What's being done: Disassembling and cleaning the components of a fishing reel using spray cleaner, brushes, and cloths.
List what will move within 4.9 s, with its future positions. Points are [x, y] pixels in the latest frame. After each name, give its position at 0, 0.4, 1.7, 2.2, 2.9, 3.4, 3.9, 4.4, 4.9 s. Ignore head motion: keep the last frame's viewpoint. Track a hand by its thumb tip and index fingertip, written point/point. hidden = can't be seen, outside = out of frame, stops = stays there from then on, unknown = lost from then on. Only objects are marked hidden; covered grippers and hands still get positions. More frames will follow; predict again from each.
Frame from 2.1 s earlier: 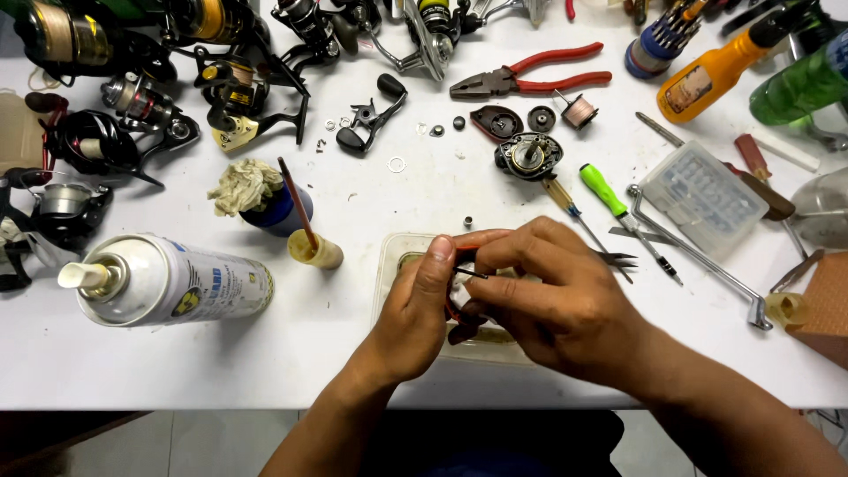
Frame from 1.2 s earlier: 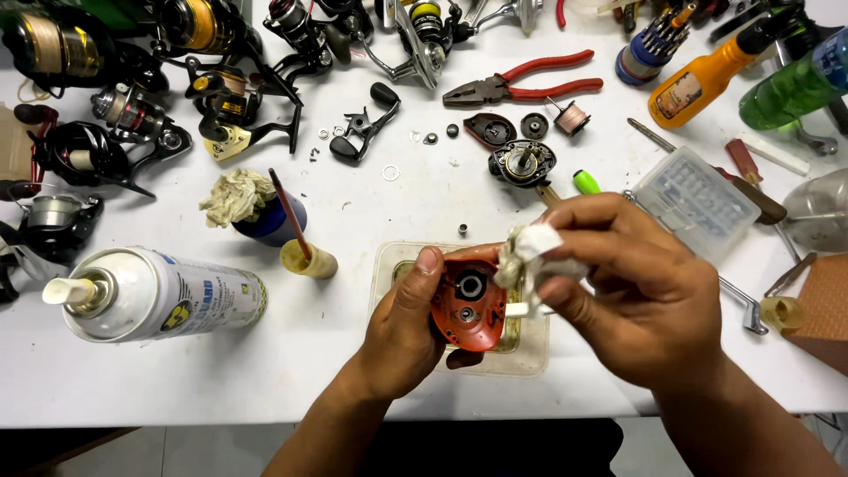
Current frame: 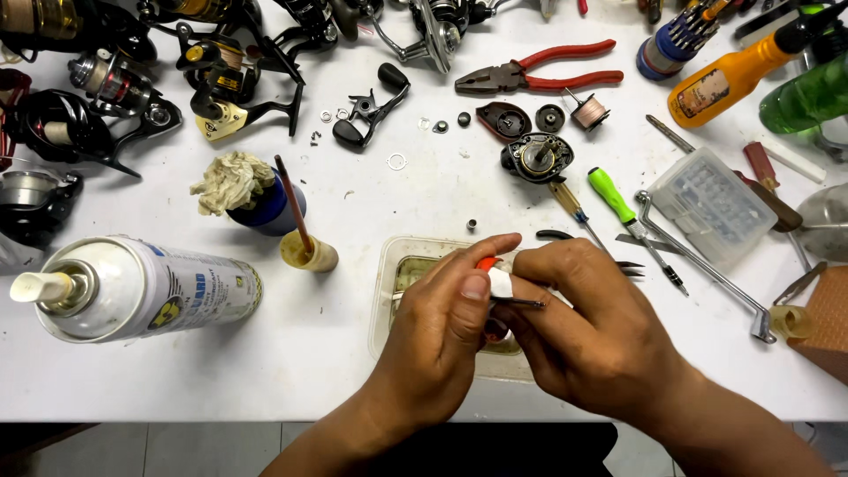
red reel side cover: [492, 299] [501, 314] [430, 260] [471, 288] [499, 299] [507, 288] [452, 260] [469, 274] [472, 282]
small crumpled white tissue: [500, 282] [595, 241] hidden [506, 280] stops
left hand: [477, 278]/[515, 239] [460, 275]/[537, 246] [387, 254]/[434, 210] [432, 265]/[488, 237] [542, 349]/[503, 260] [574, 320]/[511, 240] [514, 271]/[475, 217] [508, 279]/[488, 253] [513, 295]/[491, 250]
right hand: [510, 309]/[504, 291] [616, 259]/[598, 244] [469, 316]/[460, 297] [531, 418]/[569, 377] [670, 454]/[635, 388] [720, 276]/[650, 329] [679, 257]/[633, 304] [500, 341]/[491, 272] [494, 352]/[511, 292]

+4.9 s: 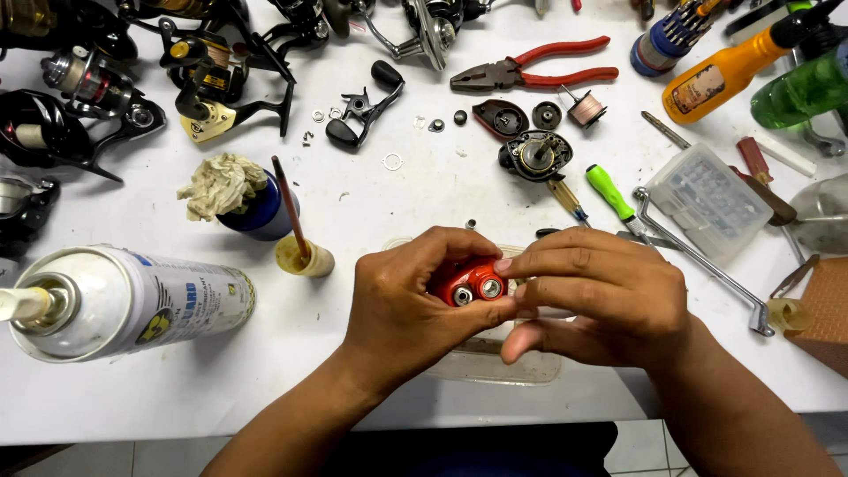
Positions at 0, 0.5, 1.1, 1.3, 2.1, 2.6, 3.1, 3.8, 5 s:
red reel side cover: [472, 284] [462, 282] [471, 263] [473, 272] [499, 282] [496, 289] [501, 289] [468, 281] [469, 272]
left hand: [514, 296]/[491, 251] [512, 291]/[489, 253] [438, 227]/[477, 238] [437, 224]/[473, 247] [480, 263]/[464, 263] [480, 270]/[462, 263] [479, 281]/[464, 262] [475, 260]/[485, 238] [456, 247]/[484, 237]
right hand: [498, 355]/[514, 293] [480, 352]/[495, 287] [570, 405]/[566, 354] [517, 452]/[570, 393] [505, 450]/[556, 399] [466, 444]/[541, 385] [530, 451]/[586, 390] [582, 341]/[579, 313] [551, 223]/[544, 216]

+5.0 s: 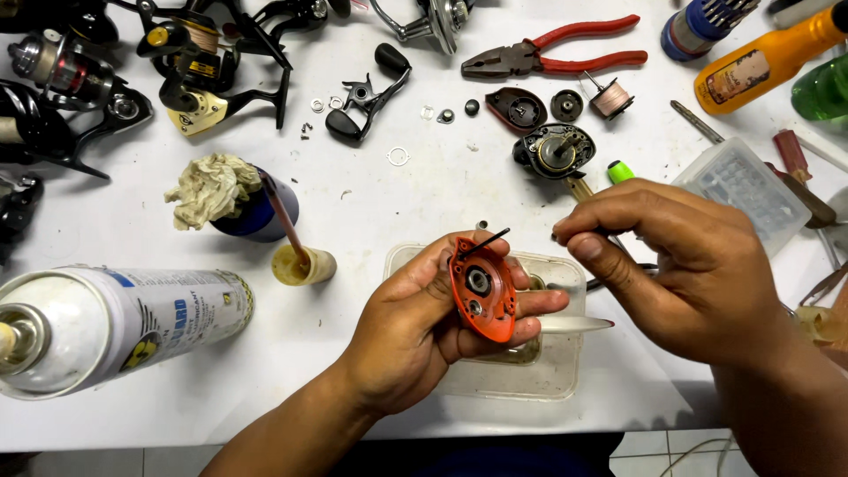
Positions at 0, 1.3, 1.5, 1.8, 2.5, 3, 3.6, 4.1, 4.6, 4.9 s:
red reel side cover: [482, 289] [440, 263] [441, 265] [443, 263] [708, 274] [670, 269] [490, 269] [389, 274] [399, 270] [403, 269]
yellow and black paintbrush: hidden hidden hidden hidden outside outside outside [627, 307] [624, 294] [638, 278]
left hand: [468, 263]/[499, 250] [440, 252]/[466, 219] [440, 251]/[468, 220] [444, 254]/[470, 222] [715, 226]/[730, 230] [676, 227]/[695, 225] [468, 228]/[510, 209] [350, 244]/[402, 224] [367, 242]/[412, 223] [368, 240]/[414, 222]
right hand: [576, 239]/[568, 230] [681, 182]/[686, 164] [702, 172]/[702, 159] [684, 185]/[685, 167] outside outside outside [525, 303]/[554, 285] [526, 307]/[554, 312] [525, 291]/[561, 279]

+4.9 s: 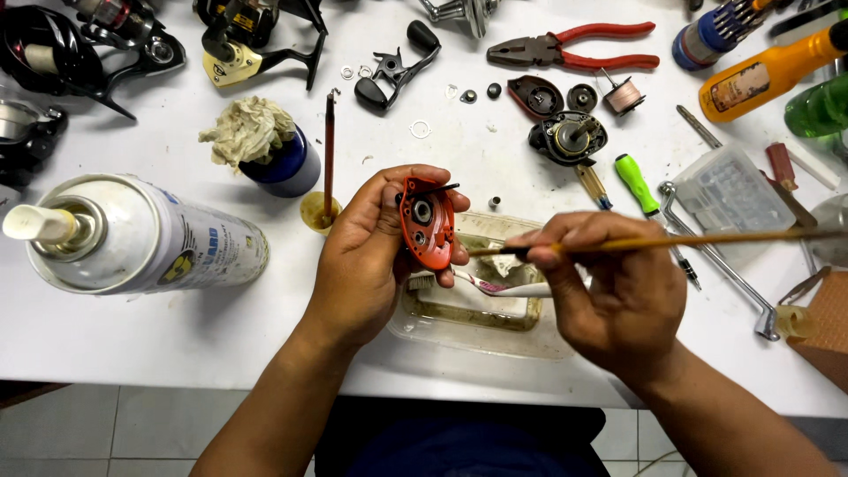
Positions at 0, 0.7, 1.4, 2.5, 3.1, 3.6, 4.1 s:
red reel side cover: [427, 224] [429, 229] [448, 242] [445, 250] [453, 259] [450, 267] [475, 276]
yellow and black paintbrush: [649, 242] [643, 236] [562, 329] [575, 334] [662, 310] [607, 357] [571, 325]
left hand: [399, 191]/[440, 182] [400, 191]/[446, 186] [424, 200]/[468, 202] [434, 197]/[479, 216] [443, 223]/[477, 203] [460, 242]/[479, 225] [484, 256]/[507, 240]
right hand: [540, 253]/[577, 241] [600, 236]/[642, 227] [624, 405]/[648, 372] [634, 396]/[675, 404] [757, 297]/[771, 321] [672, 442]/[710, 415] [613, 370]/[587, 321]

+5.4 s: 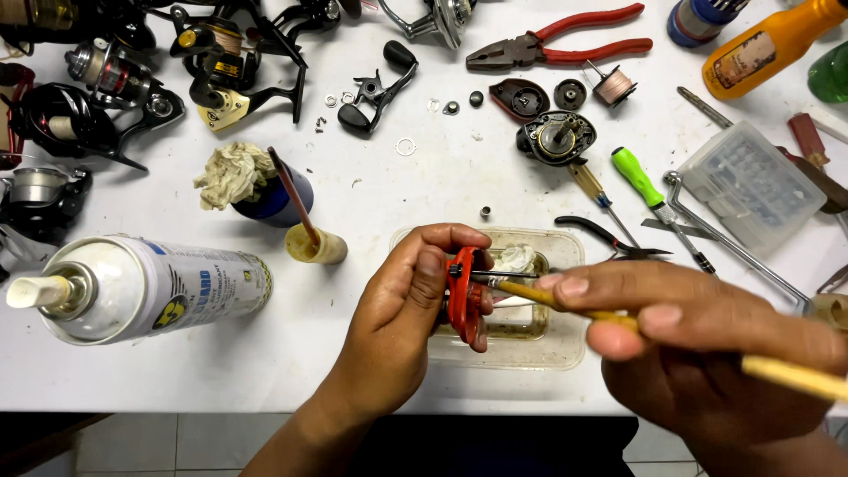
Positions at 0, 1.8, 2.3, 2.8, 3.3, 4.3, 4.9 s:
red reel side cover: [464, 293] [415, 287] [432, 276] [435, 274] [440, 273] [456, 280] [466, 274]
small crumpled white tissue: [514, 260] [514, 260] [514, 260] [514, 260] [519, 231] [468, 275] [495, 273]
yellow and black paintbrush: [649, 327] outside hidden hidden hidden hidden hidden
left hand: [436, 254]/[481, 245] [374, 250]/[423, 237] [396, 242]/[435, 230] [400, 241]/[442, 228] [403, 236]/[456, 227] [428, 240]/[464, 242] [441, 247]/[471, 233]
right hand: [597, 349]/[648, 328] [809, 157]/outside unknown

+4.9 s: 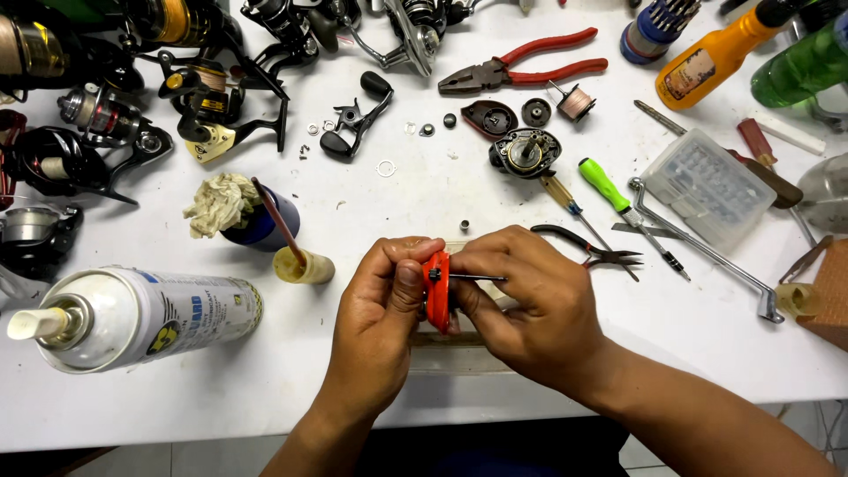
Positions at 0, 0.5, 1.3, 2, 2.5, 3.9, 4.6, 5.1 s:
red reel side cover: [436, 289] [410, 288] [399, 294] stops
small crumpled white tissue: [460, 286] [481, 284] [492, 284] [445, 301] hidden [444, 308] [455, 299] [465, 290]
left hand: [410, 265]/[440, 250] [380, 262]/[413, 249] [369, 268]/[407, 256] stops
right hand: [454, 280]/[452, 262] [495, 271]/[475, 256] [485, 308]/[469, 265] [464, 310]/[437, 303] [482, 304]/[454, 301] [464, 306]/[449, 314] [465, 305]/[455, 304] [469, 319]/[434, 266]

